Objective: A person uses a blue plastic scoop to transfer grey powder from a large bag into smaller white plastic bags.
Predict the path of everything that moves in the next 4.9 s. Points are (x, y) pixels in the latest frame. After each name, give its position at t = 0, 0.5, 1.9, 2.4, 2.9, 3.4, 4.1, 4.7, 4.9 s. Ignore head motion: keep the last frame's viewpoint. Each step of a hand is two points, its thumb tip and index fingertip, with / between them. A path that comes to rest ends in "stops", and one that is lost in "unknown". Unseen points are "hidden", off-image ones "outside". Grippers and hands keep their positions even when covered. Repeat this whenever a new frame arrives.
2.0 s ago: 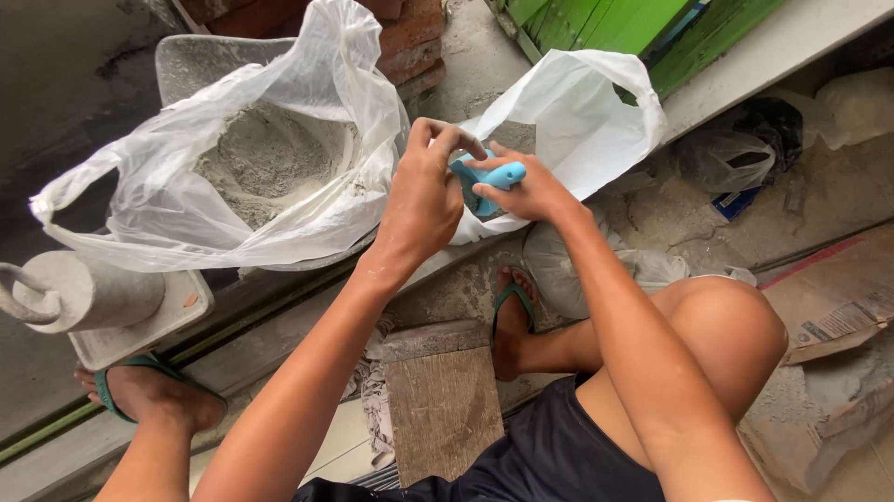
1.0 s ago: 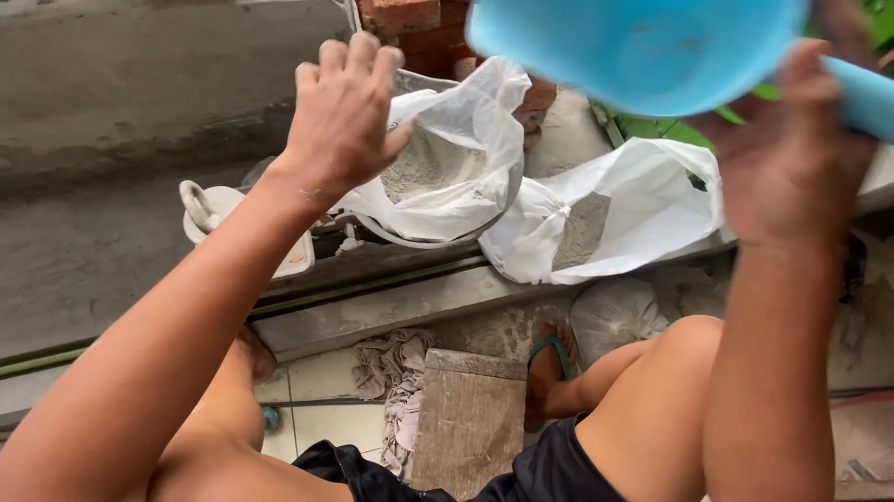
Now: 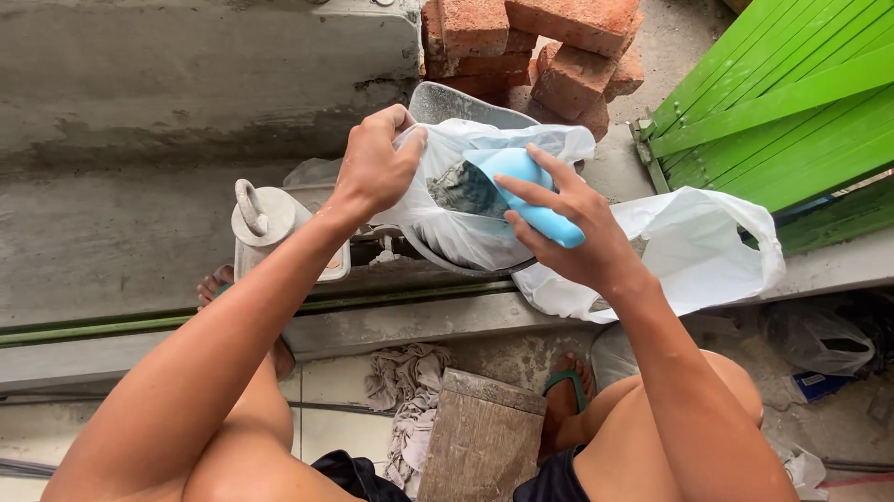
blue plastic scoop: (517, 184) (513, 191) (516, 183) (535, 166) (555, 150) (615, 140) (800, 293) (648, 259) (691, 252)
large white plastic bag of grey powder: (468, 192) (467, 202) (474, 188) (473, 181) (477, 187) (482, 180) stops
left hand: (420, 133)/(421, 145) (413, 191)/(402, 193) (414, 141)/(427, 115) (406, 136)/(421, 117) (403, 133)/(418, 114) (438, 22)/(450, 6) (644, 271)/(620, 218) (602, 267)/(595, 246) (640, 207)/(627, 165)
right hand: (512, 215)/(495, 180) (511, 194)/(509, 163) (534, 177)/(541, 154) (591, 174)/(583, 152) (626, 165)/(611, 147) (711, 171)/(673, 147) (893, 312)/(856, 291) (643, 282)/(631, 254) (681, 266)/(680, 237)

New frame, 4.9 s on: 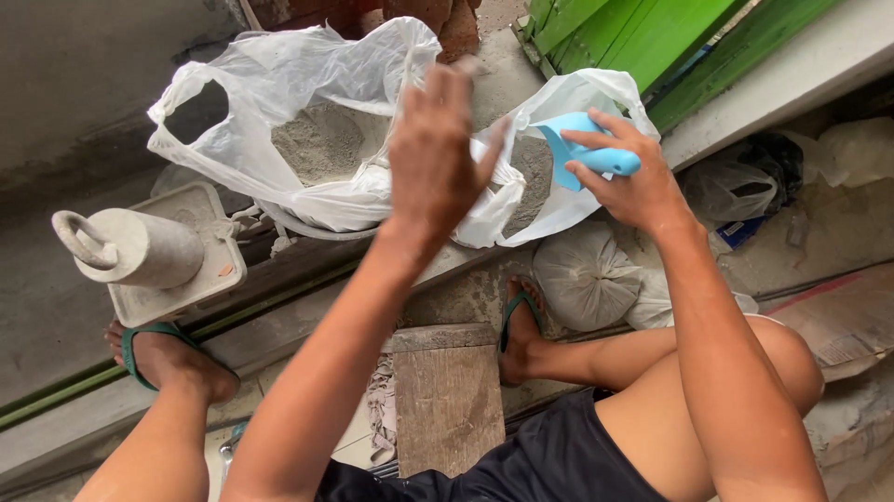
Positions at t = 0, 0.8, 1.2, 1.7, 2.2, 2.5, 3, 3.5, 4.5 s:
blue plastic scoop: (577, 148) (577, 143) (616, 111) outside (335, 117) (343, 132) (348, 130) (342, 137) (386, 94)
large white plastic bag of grey powder: (310, 137) (297, 139) (353, 149) (346, 135) (312, 161) (316, 147) (307, 158) (316, 162) (291, 146)
left hand: (505, 117)/(476, 74) (447, 47)/(409, 84) (405, 33)/(364, 64) (303, 115)/(249, 65) (223, 95)/(235, 120) (219, 88)/(229, 110) (229, 151)/(243, 167) (250, 128)/(275, 153) (198, 98)/(211, 104)
right hand: (572, 165)/(564, 136) (567, 155)/(564, 126) (625, 100)/(643, 71) outside (370, 160)/(334, 89) (362, 182)/(321, 160) (349, 153)/(328, 127) (349, 120)/(349, 102) (454, 81)/(446, 71)

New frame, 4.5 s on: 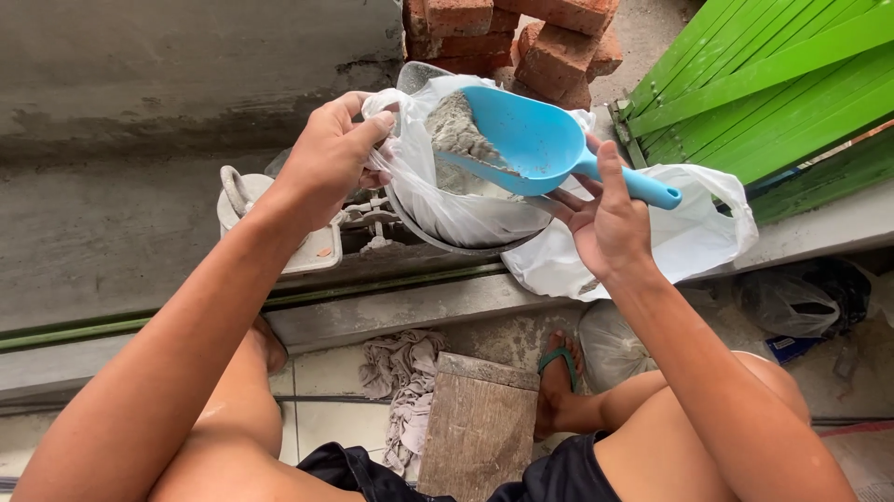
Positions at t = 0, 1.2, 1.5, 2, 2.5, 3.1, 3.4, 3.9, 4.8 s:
blue plastic scoop: (534, 144) (771, 145) (812, 240) (692, 233) (625, 232) (598, 249) (618, 219) (621, 224) (610, 224)
large white plastic bag of grey powder: (454, 167) (496, 162) stops
smaller white plastic bag: (650, 234) (650, 234) (650, 234) (655, 232) (667, 216) (650, 220) (663, 215) stops
left hand: (394, 111)/(399, 118) (590, 43)/(592, 73) (685, 179)/(676, 146) (633, 241)/(594, 255) (618, 236)/(611, 228) (573, 247)/(560, 256) (576, 237)/(582, 240) (573, 238)/(578, 211) (568, 239)/(572, 208)
right hand: (607, 149)/(586, 137) outside/(827, 158) outside/(871, 258) (718, 226)/(724, 222) (612, 247)/(617, 212) (602, 252)/(596, 232) (608, 234)/(606, 209) (623, 233)/(620, 207) (623, 219)/(618, 201)

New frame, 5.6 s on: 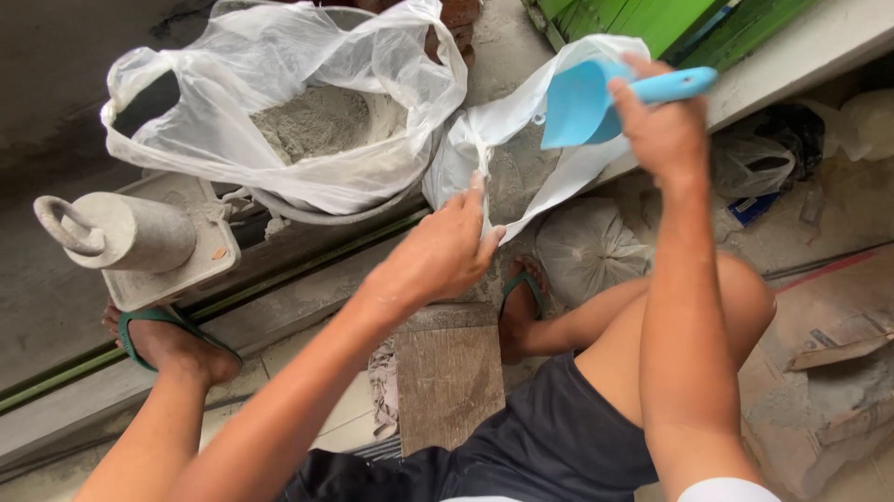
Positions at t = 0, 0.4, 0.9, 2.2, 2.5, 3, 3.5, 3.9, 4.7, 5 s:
blue plastic scoop: (598, 100) (577, 140) (521, 163) outside (420, 7) (348, 92) (373, 196) (389, 135) (356, 101) (359, 114)
large white plastic bag of grey powder: (300, 119) (300, 119) (300, 119) (300, 119) (323, 132) (309, 129) (404, 116) (362, 156) (338, 149) (341, 155)
smaller white plastic bag: (528, 146) (522, 171) (572, 131) (545, 132) stops
left hand: (503, 226)/(477, 175) (499, 240)/(454, 195) (482, 142)/(494, 154) (283, 81)/(247, 32) (270, 99)/(208, 72) (209, 81)/(192, 88) (424, 65)/(467, 38) outside (346, 261)/(282, 246) (274, 193)/(216, 187)
right hand: (615, 84)/(626, 59) (590, 120)/(595, 103) (502, 188)/(497, 166) outside (518, 5)/outside (358, 133)/(318, 116) (434, 203)/(327, 211) (365, 164)/(338, 140) (363, 148)/(352, 144) (352, 149)/(351, 148)

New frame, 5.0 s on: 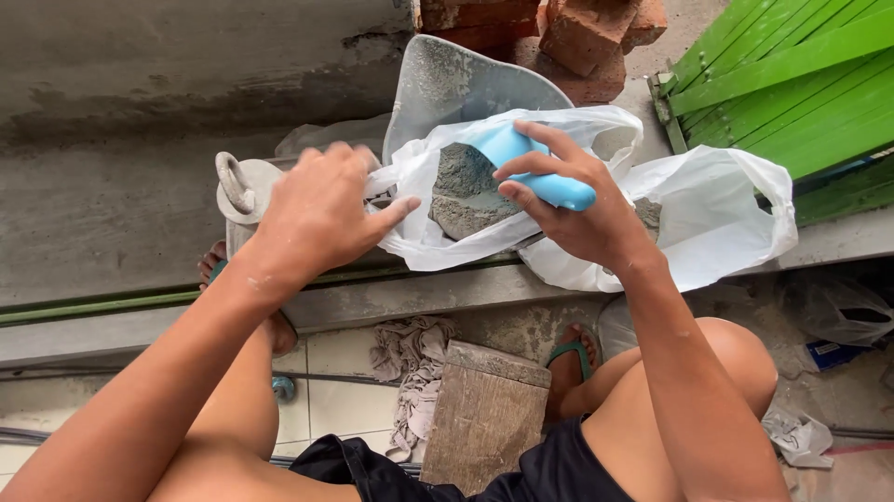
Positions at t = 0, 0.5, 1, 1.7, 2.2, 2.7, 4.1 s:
blue plastic scoop: (522, 160) (505, 164) (496, 164) (508, 151) (535, 135) (555, 128) (702, 96)
large white plastic bag of grey powder: (482, 188) (480, 181) (471, 179) (486, 176) (481, 174) (483, 159) (509, 172)
left hand: (418, 204)/(366, 183) (416, 146)/(413, 173) (414, 149)/(414, 177) (432, 142)/(437, 153) (412, 130)/(421, 159) (397, 116)/(408, 140) outside
right hand: (506, 188)/(502, 186) (509, 183)/(501, 144) (489, 179)/(491, 158) (549, 159)/(535, 152) (643, 153)/(608, 148) (669, 151)/(635, 146) (893, 153)/(832, 129)

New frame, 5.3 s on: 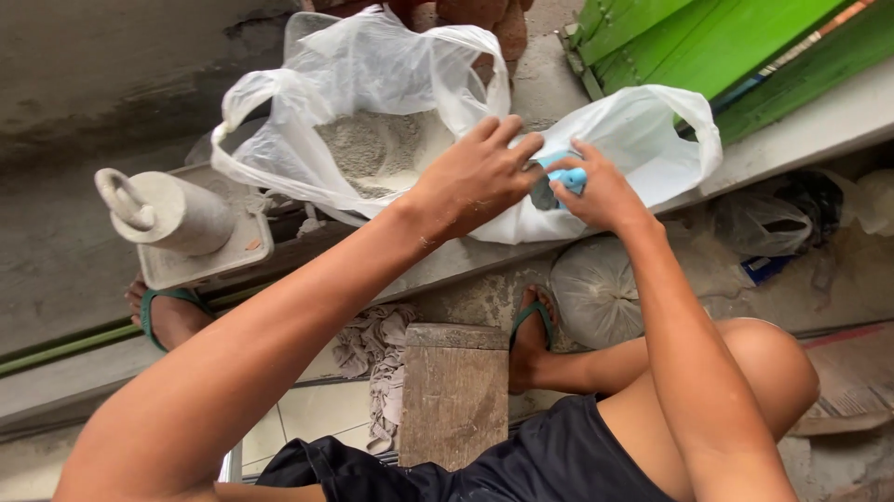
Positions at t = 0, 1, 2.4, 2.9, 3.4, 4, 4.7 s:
blue plastic scoop: (556, 179) outside (437, 172) (444, 130) (435, 118) (405, 134) (415, 133)
large white plastic bag of grey powder: (370, 132) (338, 142) (386, 149) (375, 155) (351, 145) (334, 154) (338, 149)
smaller white plastic bag: (608, 160) (539, 166) stops
left hand: (522, 169)/(524, 174) (274, 106)/(264, 134) (541, 11)/(524, 18) (468, 71)/outside (325, 143)/(293, 175) (311, 163)/(325, 145) (317, 175)/(322, 164)
right hand: (556, 187)/(549, 169) (702, 67)/(689, 36) (434, 199)/(401, 185) (435, 151)/(408, 122) (429, 142)/(418, 118) (447, 144)/(439, 117) (473, 121)/(480, 124)

